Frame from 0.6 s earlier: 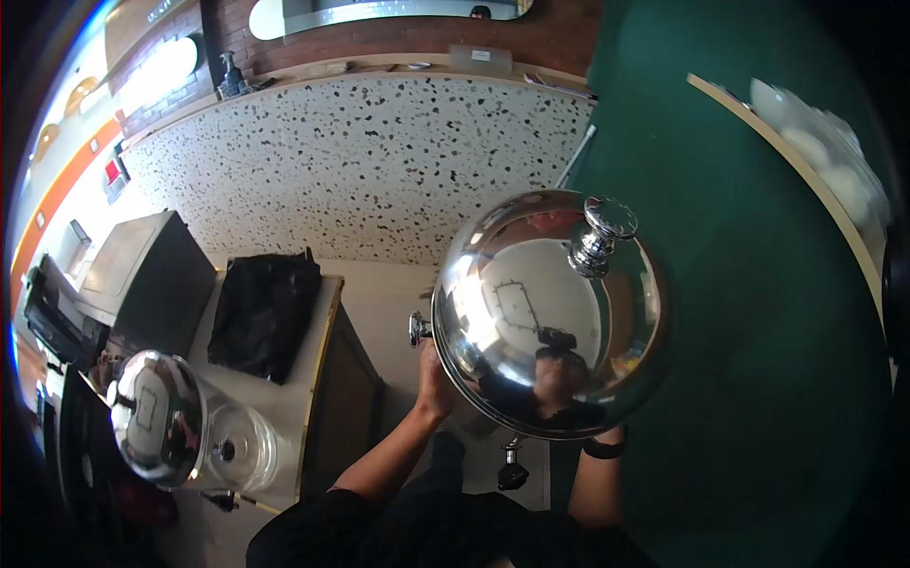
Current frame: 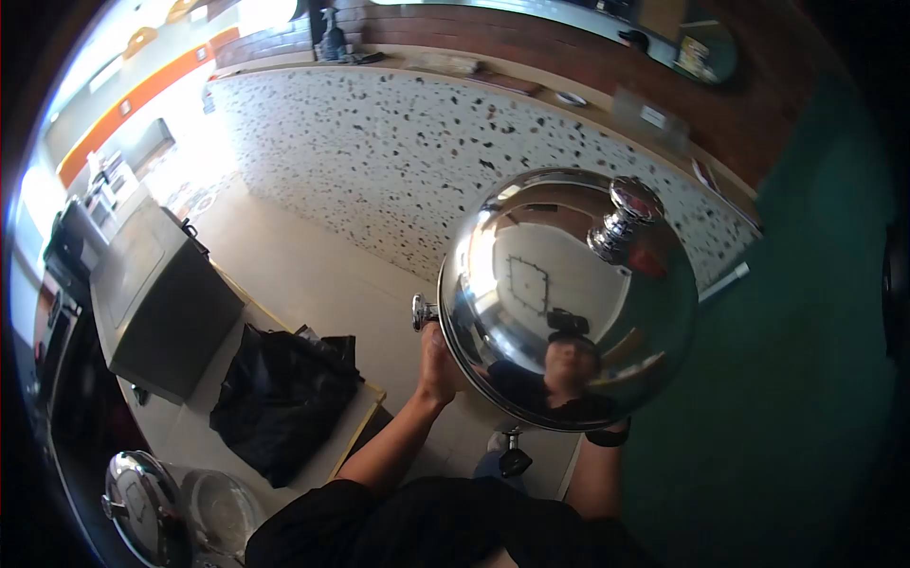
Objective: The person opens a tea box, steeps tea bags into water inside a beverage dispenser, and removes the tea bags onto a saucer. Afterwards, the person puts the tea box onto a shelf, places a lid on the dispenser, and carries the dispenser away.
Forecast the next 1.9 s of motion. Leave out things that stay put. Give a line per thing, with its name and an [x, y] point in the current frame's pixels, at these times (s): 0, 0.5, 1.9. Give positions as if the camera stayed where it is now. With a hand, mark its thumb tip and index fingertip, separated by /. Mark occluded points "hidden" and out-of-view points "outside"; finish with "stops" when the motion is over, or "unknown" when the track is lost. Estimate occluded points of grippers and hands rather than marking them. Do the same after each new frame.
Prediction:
beverage dispenser with domed steel lid: [562, 305] [442, 166] [232, 115]
left hand: [425, 334]/[461, 319] [374, 220]/[387, 206] [211, 151]/[213, 148]
right hand: [601, 360]/[585, 334] [510, 159]/[490, 155] [260, 93]/[251, 99]

